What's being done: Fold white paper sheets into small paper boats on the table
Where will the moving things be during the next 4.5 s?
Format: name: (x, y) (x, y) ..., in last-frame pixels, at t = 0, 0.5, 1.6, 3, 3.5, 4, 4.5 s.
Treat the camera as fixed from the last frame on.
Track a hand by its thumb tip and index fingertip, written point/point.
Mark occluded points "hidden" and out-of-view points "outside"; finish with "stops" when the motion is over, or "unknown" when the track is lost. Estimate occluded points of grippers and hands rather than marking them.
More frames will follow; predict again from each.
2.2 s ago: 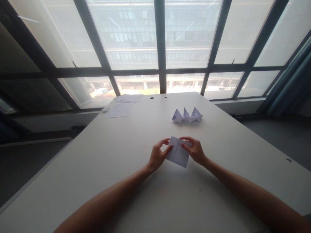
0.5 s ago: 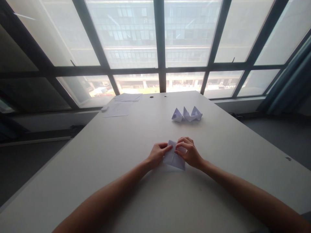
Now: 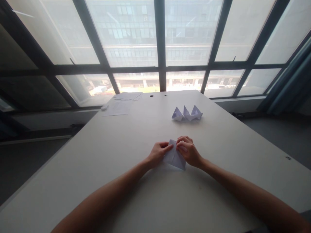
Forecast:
folded white paper sheet: (175, 155) (174, 157) (176, 161) (178, 160) (176, 156) (178, 149) (176, 145)
left hand: (174, 145)/(175, 147) (175, 146)/(175, 146) (174, 149)/(176, 150) (176, 149)/(175, 155) (175, 148)/(175, 152) (173, 145)/(173, 145) (162, 139)/(161, 133)
right hand: (177, 147)/(177, 150) (179, 147)/(179, 149) (180, 152)/(179, 153) (177, 146)/(179, 150) (179, 144)/(180, 152) (183, 142)/(183, 145) (183, 140)/(185, 143)

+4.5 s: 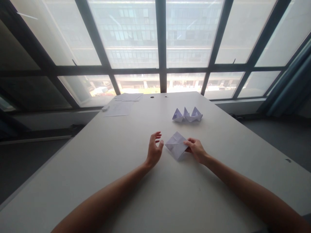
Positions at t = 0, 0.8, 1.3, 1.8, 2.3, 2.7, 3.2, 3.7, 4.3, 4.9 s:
folded white paper sheet: (177, 146) (176, 151) (176, 150) stops
left hand: (162, 140)/(162, 134) (177, 158)/(177, 144) (175, 156)/(178, 145) (168, 146)/(170, 140) (172, 151)/(172, 141) (171, 151)/(172, 140) (172, 152)/(174, 142) (174, 155)/(172, 140) (159, 142)/(160, 135) (173, 159)/(173, 142)
right hand: (184, 141)/(185, 144) (179, 151)/(175, 142) (179, 152)/(176, 142) (178, 153)/(181, 151) (178, 155)/(173, 146) (177, 155)/(173, 146) (184, 145)/(182, 138) (180, 150)/(178, 140) (176, 158)/(172, 145) (179, 156)/(174, 146)

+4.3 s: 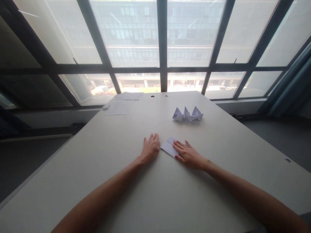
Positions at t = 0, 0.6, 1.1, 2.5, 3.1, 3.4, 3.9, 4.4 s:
left hand: (159, 141)/(159, 134) (172, 158)/(173, 142) (171, 157)/(173, 150) (166, 143)/(169, 139) (167, 144)/(170, 142) (172, 152)/(175, 141) (172, 153)/(174, 142) (174, 156)/(174, 142)
right hand: (175, 157)/(172, 145) (179, 155)/(174, 145) (179, 153)/(174, 143) (182, 144)/(181, 142) (176, 150)/(172, 143) (172, 159)/(169, 144) (179, 151)/(176, 141) (181, 146)/(175, 140)

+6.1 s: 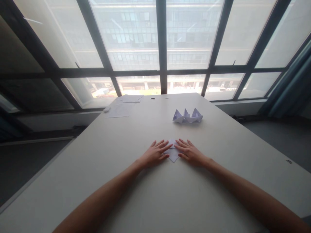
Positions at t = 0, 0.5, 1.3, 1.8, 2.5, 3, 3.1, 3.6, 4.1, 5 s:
folded white paper sheet: (173, 151) (174, 151) (175, 151) (175, 151) (174, 152) (173, 152) (173, 152) (175, 152) (173, 153) (175, 144)
left hand: (169, 156)/(172, 145) (173, 158)/(175, 145) (173, 156)/(174, 143) (172, 154)/(174, 144) (167, 152)/(171, 150) (167, 148)/(169, 150) (166, 148)/(169, 146) (168, 151)/(170, 149) (166, 149)/(169, 142) (167, 147)/(170, 149)
right hand: (179, 154)/(174, 144) (177, 157)/(173, 144) (177, 154)/(176, 142) (179, 154)/(174, 146) (180, 154)/(174, 147) (182, 152)/(174, 147) (182, 152)/(174, 147) (181, 150)/(177, 145) (181, 149)/(180, 148) (183, 146)/(180, 147)

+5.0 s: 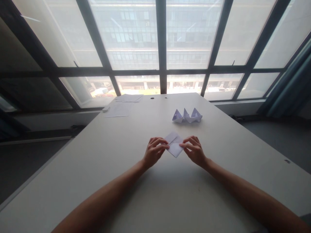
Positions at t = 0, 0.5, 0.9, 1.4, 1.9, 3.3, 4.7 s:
left hand: (167, 147)/(169, 148) (169, 150)/(171, 151) (168, 147)/(171, 141) (167, 150)/(175, 145) (173, 159)/(173, 143) (173, 153)/(175, 142) unknown
right hand: (183, 146)/(179, 147) (181, 149)/(179, 150) (181, 146)/(179, 145) (179, 151)/(172, 144) (178, 160)/(175, 144) (176, 159)/(173, 145) (180, 149)/(183, 140)

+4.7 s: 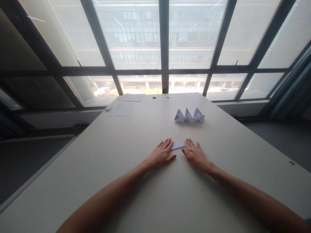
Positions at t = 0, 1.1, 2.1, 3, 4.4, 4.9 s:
folded white paper sheet: (177, 146) (175, 145) (176, 145) (177, 145) (177, 150) (176, 155)
right hand: (183, 149)/(185, 140) (187, 143)/(184, 142) (179, 148)/(180, 152) (185, 145)/(179, 141) (178, 150)/(179, 152) (177, 151)/(180, 156)

